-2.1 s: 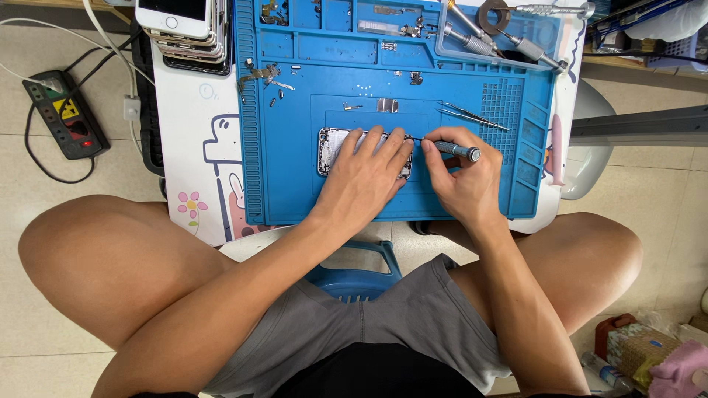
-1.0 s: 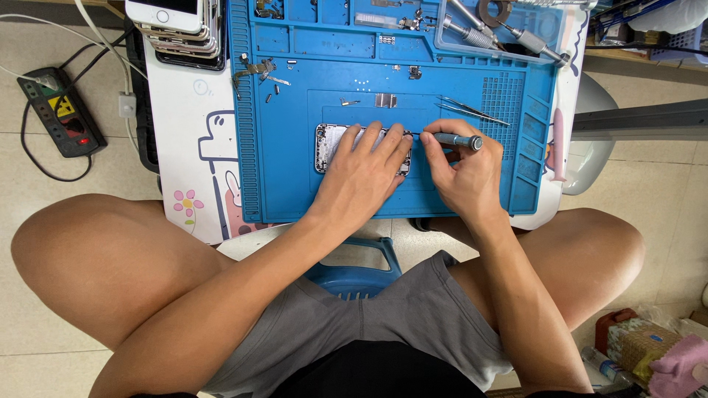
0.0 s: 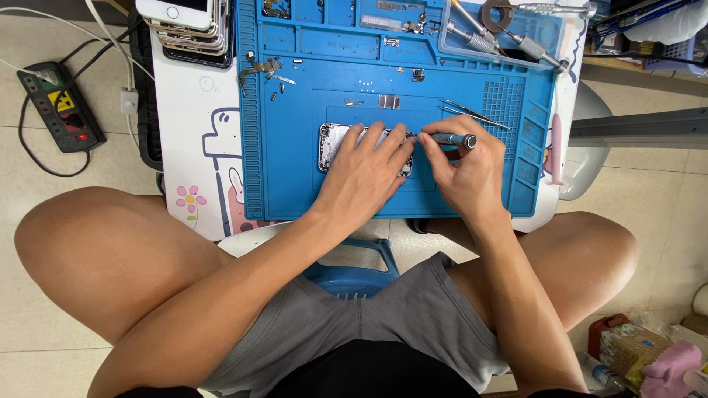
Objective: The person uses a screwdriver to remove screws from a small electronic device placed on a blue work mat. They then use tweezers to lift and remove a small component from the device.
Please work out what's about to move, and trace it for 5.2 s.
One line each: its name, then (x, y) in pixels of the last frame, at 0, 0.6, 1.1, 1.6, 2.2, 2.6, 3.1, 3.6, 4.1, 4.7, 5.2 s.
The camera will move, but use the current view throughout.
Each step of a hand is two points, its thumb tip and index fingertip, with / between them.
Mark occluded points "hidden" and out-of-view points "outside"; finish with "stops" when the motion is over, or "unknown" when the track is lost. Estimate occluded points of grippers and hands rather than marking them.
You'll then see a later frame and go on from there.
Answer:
blue precision screwdriver: (445, 138) (439, 134) (437, 140) (445, 132) (462, 127) (454, 131) (454, 131) (462, 132) (472, 132) (474, 141) (479, 140)
left hand: (401, 176)/(410, 143) (401, 179)/(407, 144) (401, 178)/(407, 144) (401, 178)/(407, 144) (400, 178)/(409, 143) (401, 177)/(410, 142) (401, 178)/(408, 144) (401, 178)/(405, 142) (410, 143)/(409, 140) stops
right hand: (421, 132)/(424, 129) (421, 132)/(449, 121) (432, 134)/(432, 133) (443, 125)/(443, 123) (453, 120)/(452, 124) (442, 129)/(444, 128) (440, 134)/(444, 130) (447, 134)/(452, 127) (457, 131)/(467, 121) (452, 141)/(466, 128) (442, 142)/(450, 139)

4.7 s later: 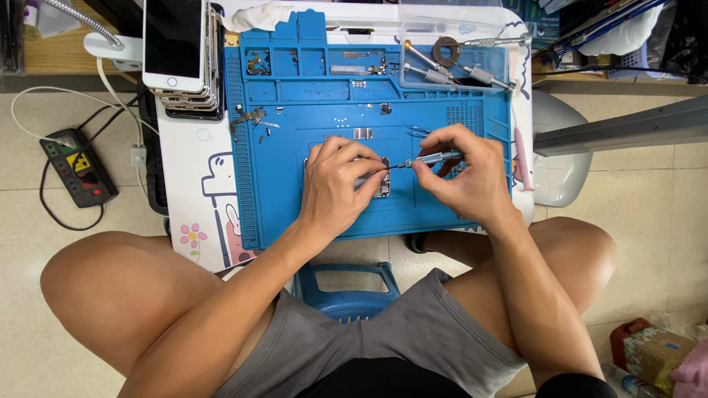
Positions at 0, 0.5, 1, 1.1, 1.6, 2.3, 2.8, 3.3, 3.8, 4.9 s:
blue precision screwdriver: (433, 158) (439, 157) (441, 154) (442, 153) (430, 152) (424, 153) (422, 151) (411, 156) (406, 150) (403, 140)
right hand: (415, 160)/(424, 148) (407, 162)/(414, 159) (415, 149)/(415, 155) (419, 149)/(418, 154) (410, 147)/(408, 153) (404, 150)/(403, 156) (401, 148)/(402, 152) (389, 153)/(390, 151) (393, 150)/(407, 135) (402, 130)/(398, 129)

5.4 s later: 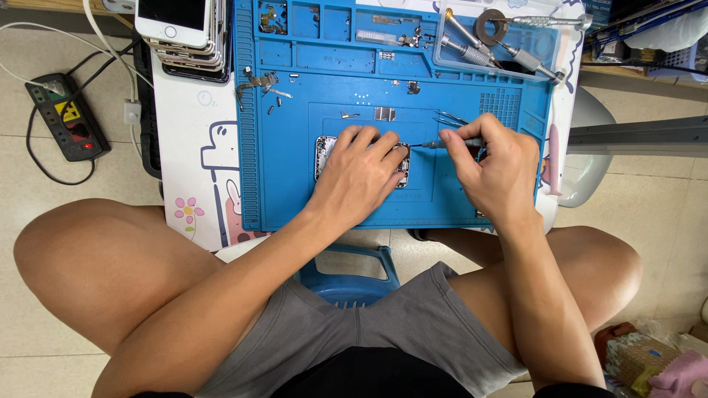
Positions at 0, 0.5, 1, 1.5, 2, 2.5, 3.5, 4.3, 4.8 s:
blue precision screwdriver: (451, 143) (456, 142) (443, 145) (435, 145) (432, 141) (429, 138) (427, 140) stops
left hand: (401, 172)/(401, 156) (404, 165)/(404, 152) (414, 154)/(411, 144) (413, 156)/(407, 146) (412, 156)/(407, 148) (411, 157)/(410, 145) (403, 143)/(412, 141) (399, 144)/(405, 139) (400, 145)/(405, 139)
right hand: (451, 131)/(458, 140) (450, 139)/(451, 138) (443, 142)/(443, 143) (435, 143)/(440, 145) (436, 135)/(434, 128) (436, 121)/(432, 118) (437, 128)/(429, 119) (433, 124)/(429, 121) (433, 122)/(432, 121)

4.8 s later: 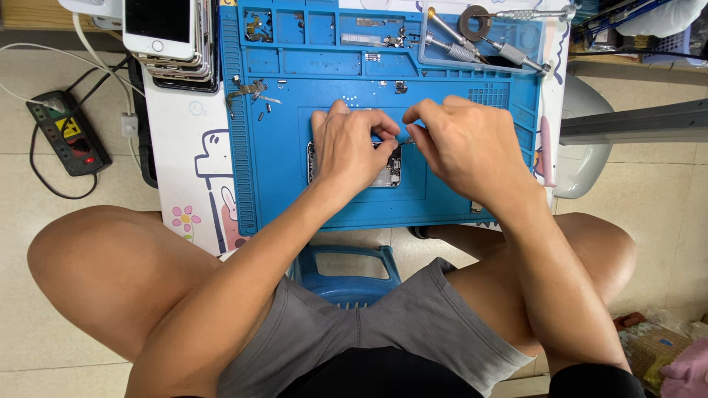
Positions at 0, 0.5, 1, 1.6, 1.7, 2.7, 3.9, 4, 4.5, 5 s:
left hand: (389, 145)/(394, 139) (387, 159)/(393, 138) (388, 173)/(394, 142) (389, 174)/(388, 146) (385, 174)/(383, 155) (380, 149)/(376, 151) (268, 146)/(246, 178) (298, 155)/(287, 169) (347, 188)/(358, 155) (349, 189)/(359, 156)
right hand: (418, 122)/(417, 120) (414, 126)/(419, 128) (417, 128)/(416, 127) (418, 129)/(420, 129) (412, 132)/(413, 122) (421, 137)/(411, 122) (417, 134)/(412, 126) (419, 133)/(416, 128) (418, 133)/(411, 123) (417, 127)/(414, 113)

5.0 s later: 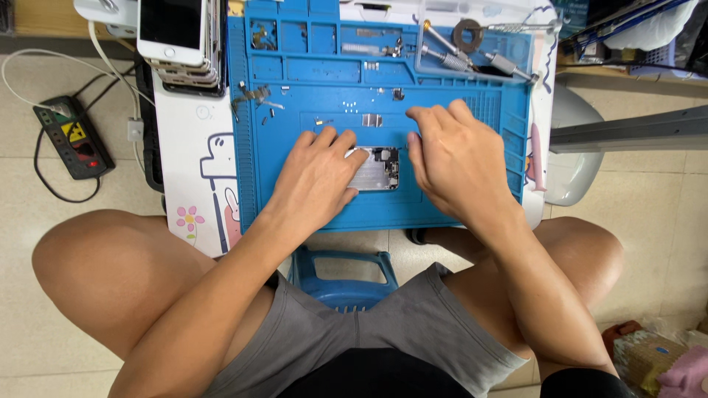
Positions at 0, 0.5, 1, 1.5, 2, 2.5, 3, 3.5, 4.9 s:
blue precision screwdriver: (406, 148) (406, 149) (408, 146) (411, 145) (425, 142) (452, 141) (445, 145) (442, 144) (434, 138)
left hand: (349, 190)/(358, 158) (352, 192)/(363, 157) (357, 193)/(363, 160) (361, 195)/(368, 160) (361, 195)/(371, 161) (357, 188)/(373, 154) stops
right hand: (414, 129)/(411, 116) (415, 127)/(416, 129) (418, 131)/(417, 134) (421, 131)/(416, 124) (419, 129)/(425, 120) (440, 132)/(443, 122) (433, 138)/(437, 138) (430, 137)/(434, 140) (423, 132)/(426, 137)

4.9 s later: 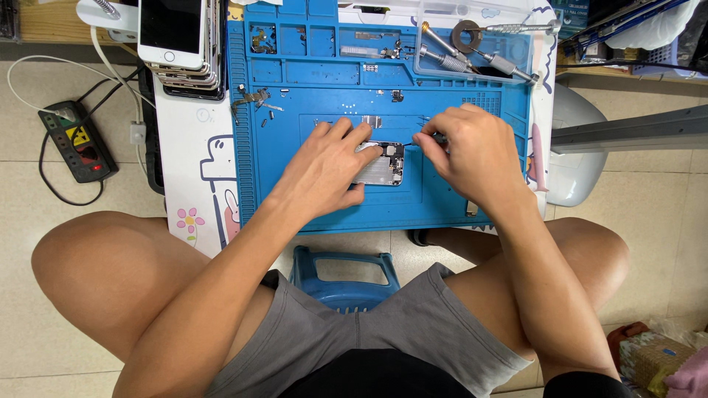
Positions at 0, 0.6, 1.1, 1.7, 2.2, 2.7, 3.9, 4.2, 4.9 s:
blue precision screwdriver: (434, 139) (423, 141) (419, 142) (415, 143) (420, 145) (467, 137) (475, 122) (498, 92) (500, 75)
right hand: (423, 134)/(426, 138) (429, 127)/(425, 120) (427, 129)/(419, 117) (422, 128)/(421, 124) (427, 127)/(426, 125) (468, 124)/(464, 116) (474, 117)/(467, 111) (502, 97)/(499, 84) (499, 76)/(502, 66)

